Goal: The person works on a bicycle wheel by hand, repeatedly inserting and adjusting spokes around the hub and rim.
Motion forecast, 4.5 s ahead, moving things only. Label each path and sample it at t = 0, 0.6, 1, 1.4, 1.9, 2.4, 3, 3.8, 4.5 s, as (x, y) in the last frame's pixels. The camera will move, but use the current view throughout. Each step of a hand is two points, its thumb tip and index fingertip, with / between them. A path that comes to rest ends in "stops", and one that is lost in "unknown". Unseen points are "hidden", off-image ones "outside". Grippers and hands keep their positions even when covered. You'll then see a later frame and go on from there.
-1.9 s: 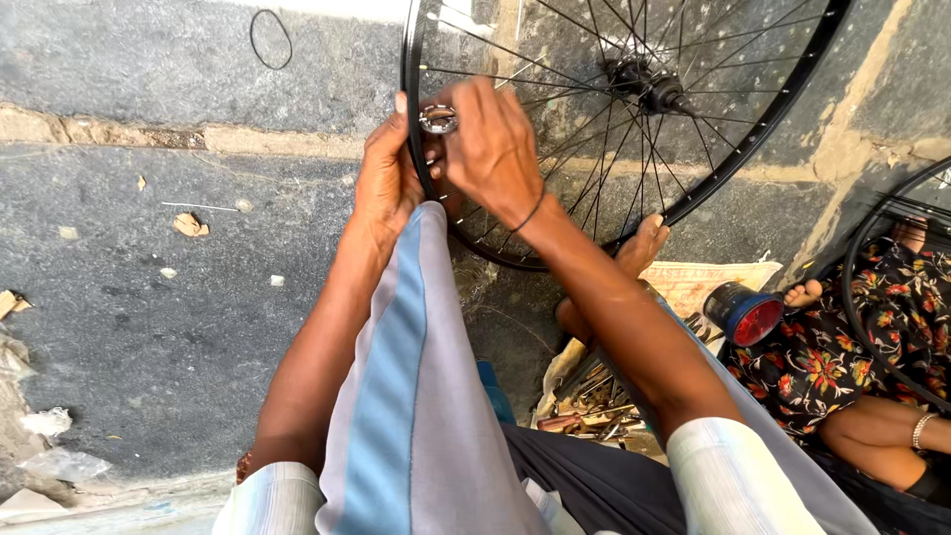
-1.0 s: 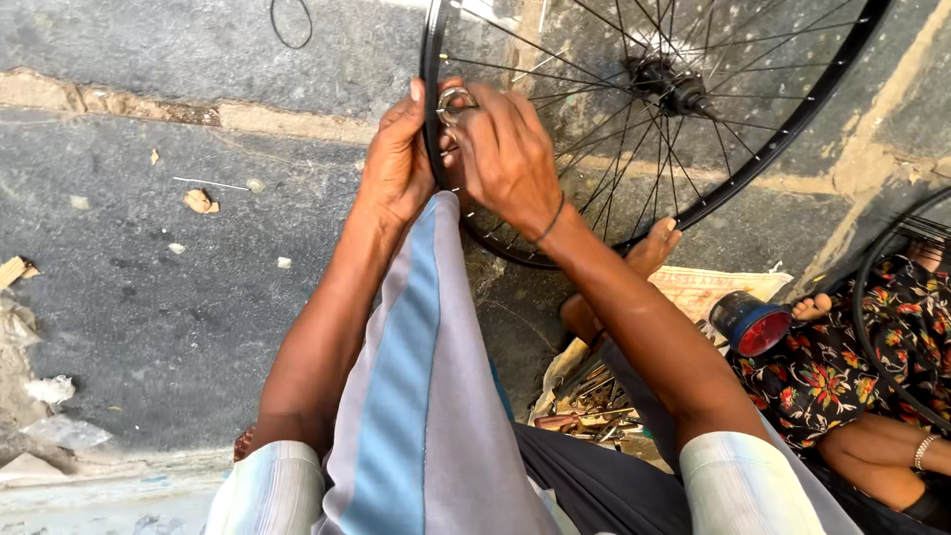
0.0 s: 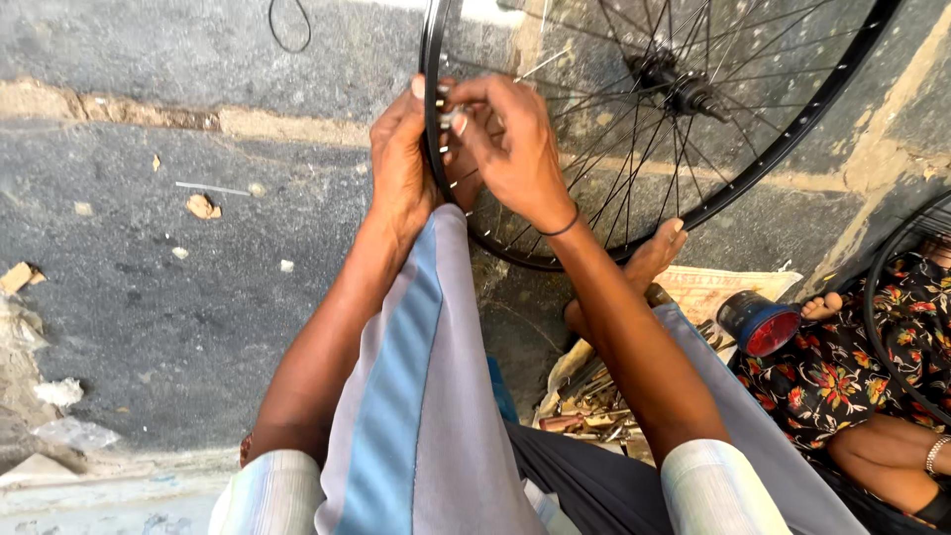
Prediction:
round metal spoke wrench: (459, 119) (460, 99) (476, 85) (485, 93) (455, 94) (445, 96) stops
left hand: (413, 82)/(442, 89) (420, 79)/(434, 59) (409, 81)/(443, 76) (417, 83)/(450, 83) (415, 85)/(443, 90) stops
right hand: (448, 124)/(445, 100) (467, 112)/(466, 90) (461, 117)/(480, 88) (483, 108)/(492, 77) (458, 113)/(458, 99) (461, 112)/(465, 82) (453, 106)/(455, 80) (459, 107)/(468, 87) (455, 102)/(455, 82)

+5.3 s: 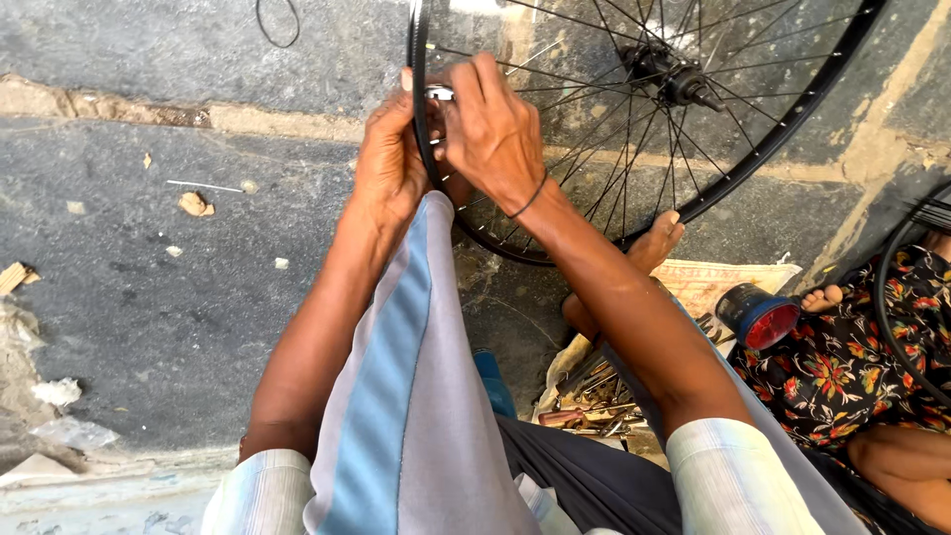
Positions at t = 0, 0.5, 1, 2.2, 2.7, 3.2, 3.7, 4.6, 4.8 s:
round metal spoke wrench: (440, 94) (447, 99) (454, 90) (454, 106) (448, 106) (456, 93) (449, 104) (471, 76) (497, 70)
left hand: (413, 84)/(436, 87) (415, 83)/(441, 92) (417, 71)/(437, 74) (416, 85)/(446, 86) (416, 89)/(443, 87) (413, 79)/(444, 83) (422, 81)/(450, 83) (405, 19)/(440, 52) (415, 61)/(434, 75)
right hand: (454, 99)/(447, 76) (455, 106)/(459, 99) (448, 120)/(462, 96) (461, 119)/(464, 93) (464, 113)/(456, 64) (460, 136)/(466, 116) (468, 110)/(463, 86) (464, 112)/(474, 104) (498, 81)/(509, 47)

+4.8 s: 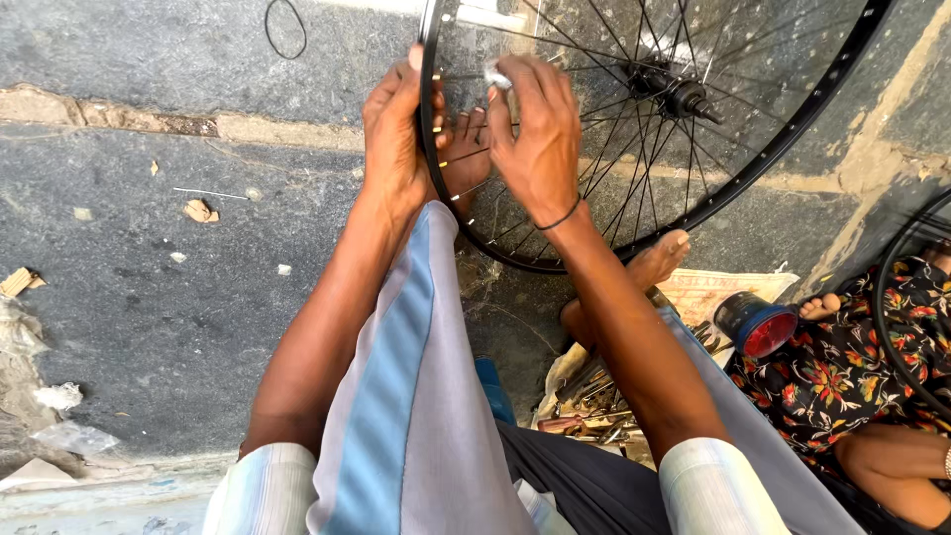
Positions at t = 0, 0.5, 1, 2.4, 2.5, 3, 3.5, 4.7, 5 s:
round metal spoke wrench: (496, 76) (455, 101) (454, 81) (447, 96) (446, 95) (491, 81) (457, 97) (456, 98) (450, 105)
left hand: (415, 66)/(434, 80) (418, 74)/(441, 80) (419, 79)/(436, 82) (414, 84)/(446, 85) (417, 77)/(443, 78) (409, 36)/(449, 55) (411, 91)/(433, 99) (415, 90)/(439, 88) (410, 88)/(439, 88)
right hand: (497, 86)/(509, 53) (454, 111)/(457, 52) (468, 118)/(466, 90) (463, 96)/(464, 81) (464, 100)/(467, 93) (479, 94)/(494, 80) (465, 119)/(471, 76) (458, 128)/(458, 111) (461, 131)/(454, 90)

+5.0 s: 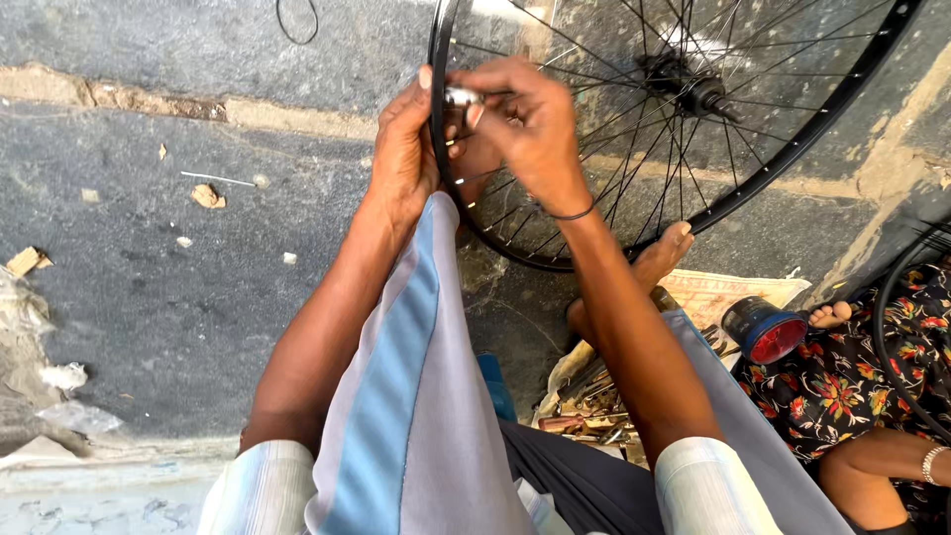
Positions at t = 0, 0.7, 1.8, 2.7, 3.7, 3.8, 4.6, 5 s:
left hand: (422, 80)/(451, 80) (425, 83)/(453, 84) (406, 37)/(435, 65) (432, 78)/(460, 85) (432, 79)/(452, 91) (434, 80)/(452, 93) outside outside

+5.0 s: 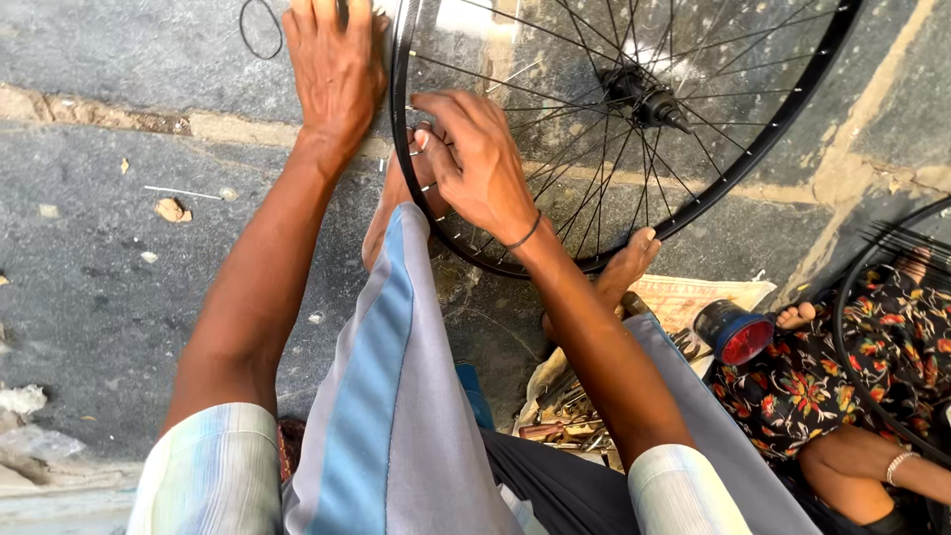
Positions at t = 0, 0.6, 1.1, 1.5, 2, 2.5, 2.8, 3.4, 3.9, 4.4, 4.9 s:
black spoked bicycle wheel: (637, 95) (632, 85) (633, 98) (631, 100) (632, 103) (613, 98) (632, 99) (627, 99) (626, 99) (638, 103) (629, 100)
round metal spoke wrench: (422, 131) (435, 138) (457, 123) (425, 114) (422, 117) (453, 97) (429, 113) (430, 117) (428, 117) (432, 122) (443, 121)
left hand: (371, 22)/(359, 12) (371, 110)/(379, 127) (387, 103)/(413, 113) (387, 104)/(412, 109) (389, 102)/(416, 101) (365, 45)/(392, 73) (393, 93)/(412, 101) (390, 88)/(419, 101) (390, 93)/(419, 103) (394, 101)/(421, 104) (373, 48)/(403, 85)
right hand: (424, 137)/(418, 108) (420, 163)/(432, 138) (442, 146)/(456, 123) (431, 136)/(437, 85) (424, 139)/(432, 124) (437, 127)/(452, 107) (446, 125)/(453, 90) (442, 135)/(448, 95) (426, 144)/(428, 108) (439, 131)/(442, 96) (425, 142)/(447, 134)

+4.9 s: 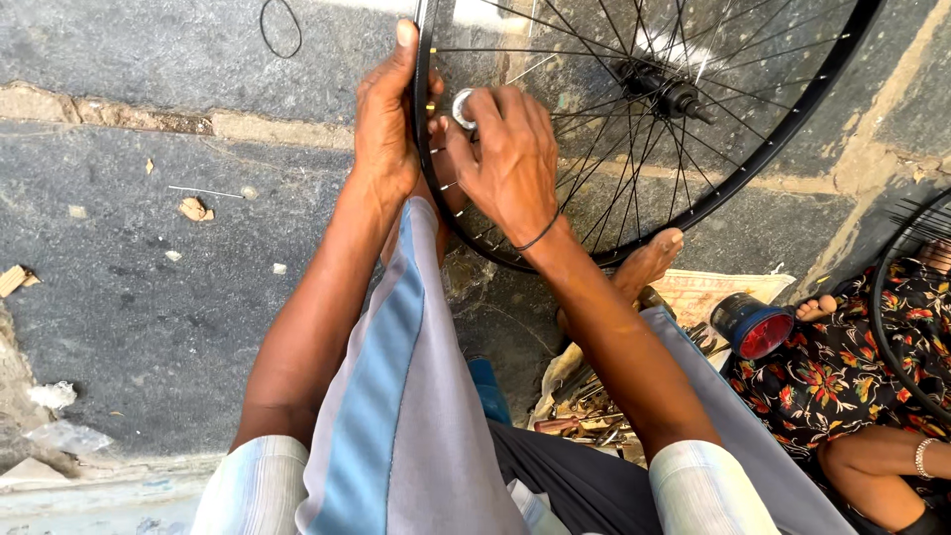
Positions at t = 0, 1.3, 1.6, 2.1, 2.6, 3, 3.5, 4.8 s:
round metal spoke wrench: (467, 108) (453, 88) (452, 91) (452, 77) (459, 88) (455, 81) (445, 87) (454, 112)
left hand: (399, 35)/(427, 73) (410, 73)/(439, 79) (412, 74)/(436, 78) (411, 64)/(442, 76) (415, 62)/(447, 76) (415, 57)/(445, 77) (412, 50)/(441, 64) (415, 86)/(441, 93)
right hand: (449, 129)/(471, 122) (452, 109)/(460, 46) (454, 104)/(460, 34) (457, 109)/(458, 76) (463, 101)/(465, 58) (457, 100)/(466, 72) (461, 91)/(459, 65) (464, 118)/(467, 96)

